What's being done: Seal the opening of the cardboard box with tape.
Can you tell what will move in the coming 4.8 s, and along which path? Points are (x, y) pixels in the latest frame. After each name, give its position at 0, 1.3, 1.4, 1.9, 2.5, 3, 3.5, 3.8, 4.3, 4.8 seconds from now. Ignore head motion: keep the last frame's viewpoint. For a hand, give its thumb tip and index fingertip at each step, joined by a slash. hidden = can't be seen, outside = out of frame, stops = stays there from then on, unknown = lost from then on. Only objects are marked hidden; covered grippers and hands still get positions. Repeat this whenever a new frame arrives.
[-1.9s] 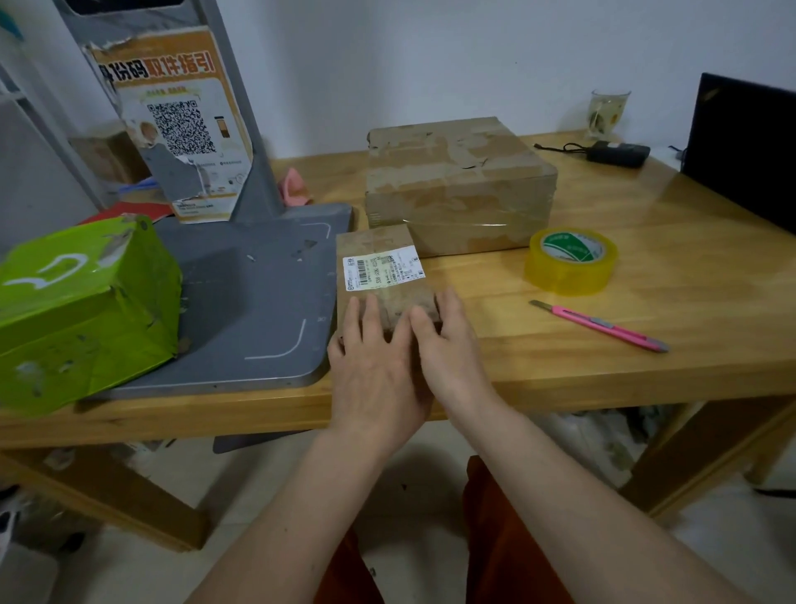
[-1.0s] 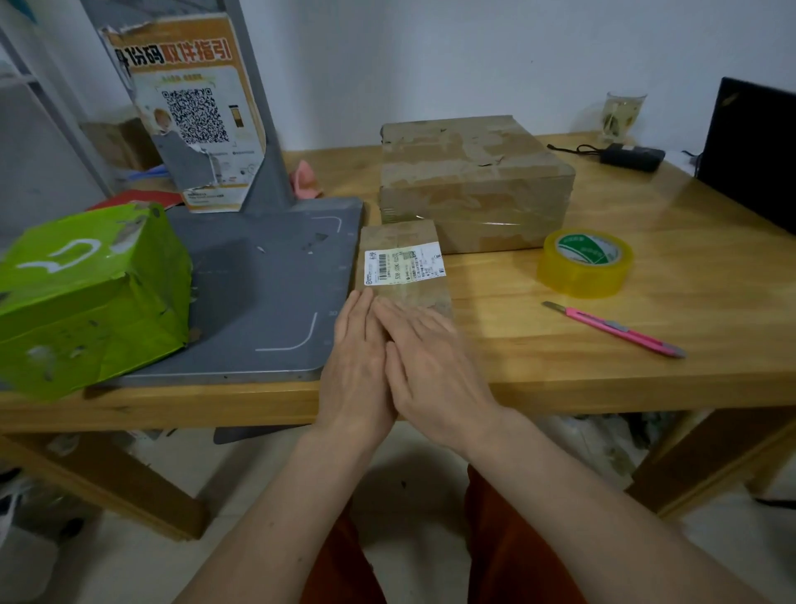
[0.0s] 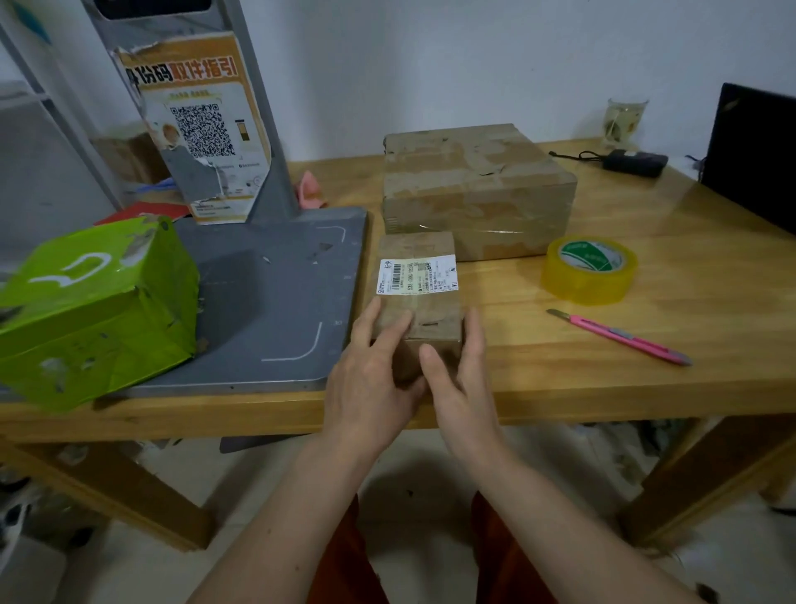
small cardboard box with white label: (418, 296) (442, 274) (458, 279) (473, 285) (425, 294) stops
yellowish packing tape roll: (590, 269) (590, 269) (590, 269) (586, 266) (566, 237) (542, 278) (527, 296) (487, 296) (507, 307) (495, 314)
pink utility knife: (619, 336) (623, 338) (622, 335) (642, 319) stops
left hand: (428, 370)/(407, 301) (457, 313)/(421, 282) (468, 314)/(433, 286) (515, 336)/(465, 297) (546, 289)/(461, 207) (546, 322)/(489, 251) (501, 340)/(490, 299) (490, 292)/(504, 273) (511, 334)/(509, 272) (487, 318)/(518, 291)
right hand: (414, 347)/(459, 296) (577, 334)/(583, 312) (604, 335)/(602, 311) (594, 294)/(602, 263) (560, 277)/(571, 248) (524, 317)/(532, 276) (505, 328)/(521, 290) (519, 310)/(496, 305) (509, 304)/(480, 286) (478, 313)/(461, 293)

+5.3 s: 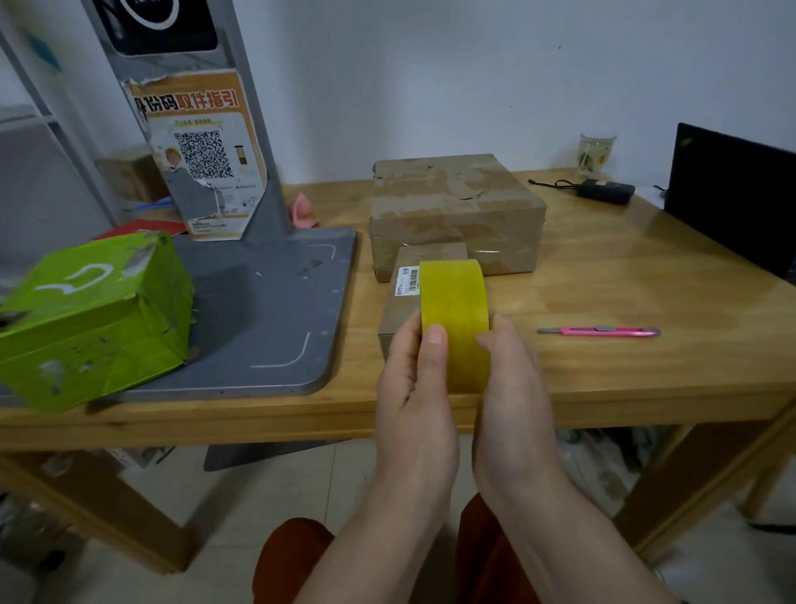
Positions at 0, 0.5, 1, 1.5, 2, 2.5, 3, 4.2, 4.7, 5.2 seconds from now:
yellowish packing tape roll: (454, 321) (437, 323) (436, 323) (440, 325) (439, 331) (439, 333) (439, 331) (436, 328) (436, 328) (449, 319)
left hand: (451, 325)/(467, 295) (436, 319)/(465, 304) (446, 327)/(452, 306) (429, 337)/(471, 324) (429, 351)/(466, 320) (424, 339)/(469, 325) (424, 339)/(441, 314) (423, 336)/(465, 314) (431, 363)/(451, 311) (413, 351)/(409, 329)
right hand: (464, 331)/(432, 332) (452, 331)/(418, 324) (457, 309)/(423, 300) (462, 312)/(419, 298) (459, 319)/(416, 312) (459, 320)/(417, 308) (459, 320)/(418, 308) (457, 312)/(412, 308) (459, 316)/(414, 311) (469, 315)/(436, 327)

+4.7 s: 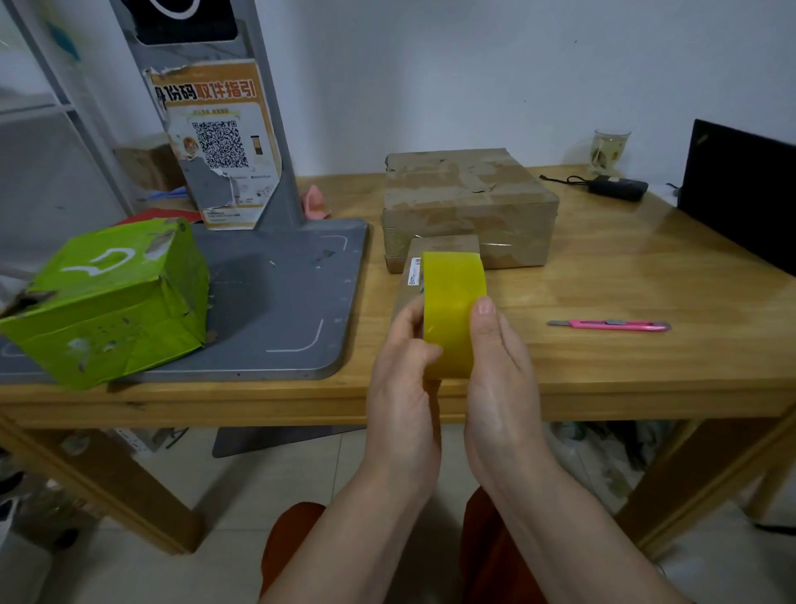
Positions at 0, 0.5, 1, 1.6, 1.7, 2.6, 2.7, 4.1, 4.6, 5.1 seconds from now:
yellowish packing tape roll: (454, 311) (467, 302) (471, 304) (458, 312) (457, 311) (471, 312) (479, 308) (488, 307) (454, 333) (491, 317)
left hand: (448, 345)/(467, 296) (430, 334)/(426, 313) (424, 331)/(424, 331) (445, 351)/(423, 321) (439, 350)/(423, 311) (402, 308)/(409, 309) (406, 308)/(415, 310) (449, 322)/(446, 308) (433, 288)/(434, 280) (465, 325)/(462, 321)
right hand: (475, 301)/(431, 296) (487, 299)/(453, 311) (474, 307)/(453, 332) (474, 306)/(452, 324) (471, 307)/(450, 324) (418, 361)/(452, 289) (426, 354)/(459, 285) (439, 337)/(461, 290) (409, 370)/(439, 307) (431, 349)/(461, 291)

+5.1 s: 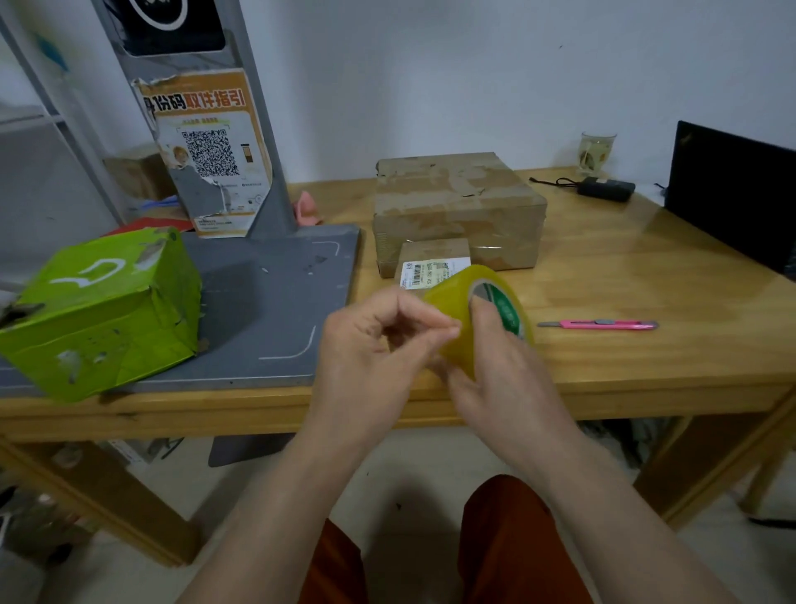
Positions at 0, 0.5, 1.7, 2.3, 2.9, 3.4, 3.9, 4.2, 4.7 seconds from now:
small cardboard box with white label: (430, 273) (430, 273) (430, 273) (430, 273) (430, 273) (430, 273) (430, 273) (430, 273) (459, 268)
yellowish packing tape roll: (479, 320) (457, 348) (476, 371) (485, 409) (485, 390) (552, 338) (528, 306) (522, 309) (516, 321)
left hand: (453, 328)/(450, 325) (413, 271)/(423, 266) (400, 274)/(406, 276) (430, 268)/(402, 260) (412, 276)/(401, 271) (396, 280)/(388, 281) (392, 290)/(390, 293) (389, 299)/(386, 300) (455, 317)/(443, 294)
right hand: (421, 353)/(449, 295) (420, 344)/(441, 314) (440, 355)/(468, 356) (425, 407)/(454, 336) (463, 417)/(487, 363) (587, 352)/(592, 294) (564, 312)/(548, 260) (559, 311)/(538, 266) (549, 315)/(531, 274)

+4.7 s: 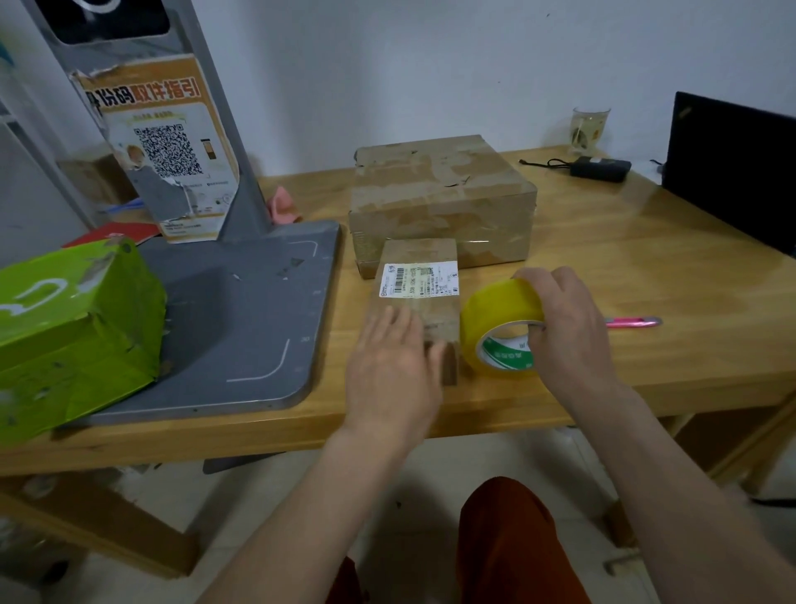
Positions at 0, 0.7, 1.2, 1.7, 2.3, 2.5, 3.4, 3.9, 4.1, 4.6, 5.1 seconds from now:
small cardboard box with white label: (419, 303) (418, 305) (417, 302) (405, 293) (408, 340) (402, 339) (411, 311) (414, 305) (405, 297) (390, 289) (399, 294)
yellowish packing tape roll: (506, 326) (501, 326) (500, 327) (484, 301) (422, 258) (417, 259) (514, 264) (511, 280) (507, 284) (494, 286) (515, 314)
left hand: (436, 329)/(423, 302) (437, 366)/(391, 295) (457, 373)/(407, 285) (465, 346)/(398, 276) (433, 318)/(404, 266) (427, 318)/(398, 256) (427, 326)/(405, 283) (433, 305)/(423, 275) (456, 323)/(440, 288) (455, 343)/(416, 281) (453, 344)/(419, 277)
right hand: (541, 319)/(521, 274) (535, 317)/(514, 273) (530, 315)/(510, 271) (528, 290)/(489, 238) (433, 265)/(435, 246) (430, 265)/(429, 243) (520, 268)/(516, 249) (517, 290)/(519, 270) (510, 293)/(512, 276) (502, 291)/(510, 271) (523, 312)/(530, 293)

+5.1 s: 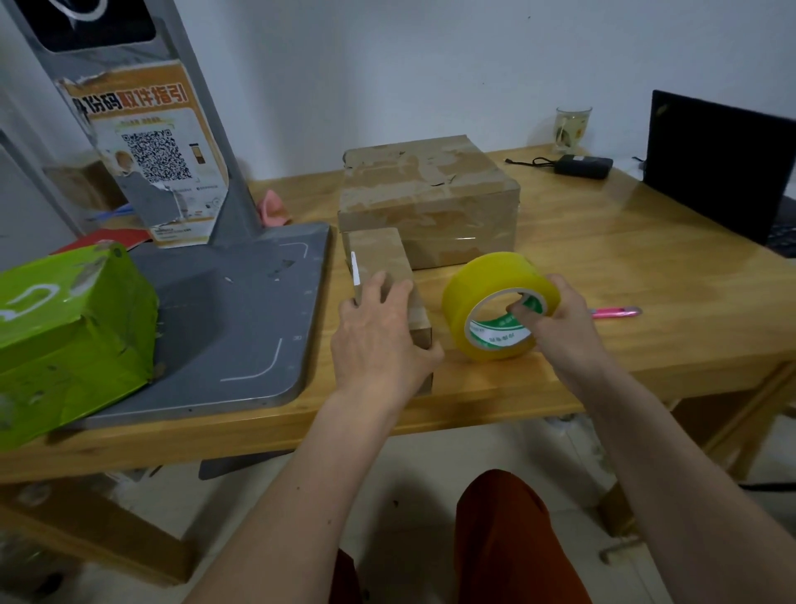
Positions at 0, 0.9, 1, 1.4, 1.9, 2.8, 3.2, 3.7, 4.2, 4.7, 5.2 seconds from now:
small cardboard box with white label: (387, 289) (381, 283) (381, 285) (384, 288) (381, 289) (378, 313) (379, 308) (380, 321) stops
yellowish packing tape roll: (500, 306) (525, 320) (528, 321) (547, 321) (577, 327) (527, 417) (507, 450) (509, 460) (521, 456) (526, 445) (542, 441)
left hand: (440, 337)/(406, 273) (421, 329)/(443, 288) (419, 328)/(442, 287) (421, 329)/(446, 286) (416, 328)/(443, 299) (469, 318)/(458, 327) (449, 294)/(444, 319) (433, 279)/(438, 303) (421, 279)/(421, 294) (372, 335)/(395, 244) (436, 344)/(424, 361)
right hand: (508, 304)/(514, 286) (545, 310)/(547, 289) (547, 312)/(547, 289) (584, 324)/(576, 283) (633, 323)/(613, 279) (488, 404)/(524, 379) (466, 441)/(493, 405) (453, 426)/(461, 391) (447, 438)/(456, 404) (481, 419)/(471, 394) (493, 403)/(486, 386)

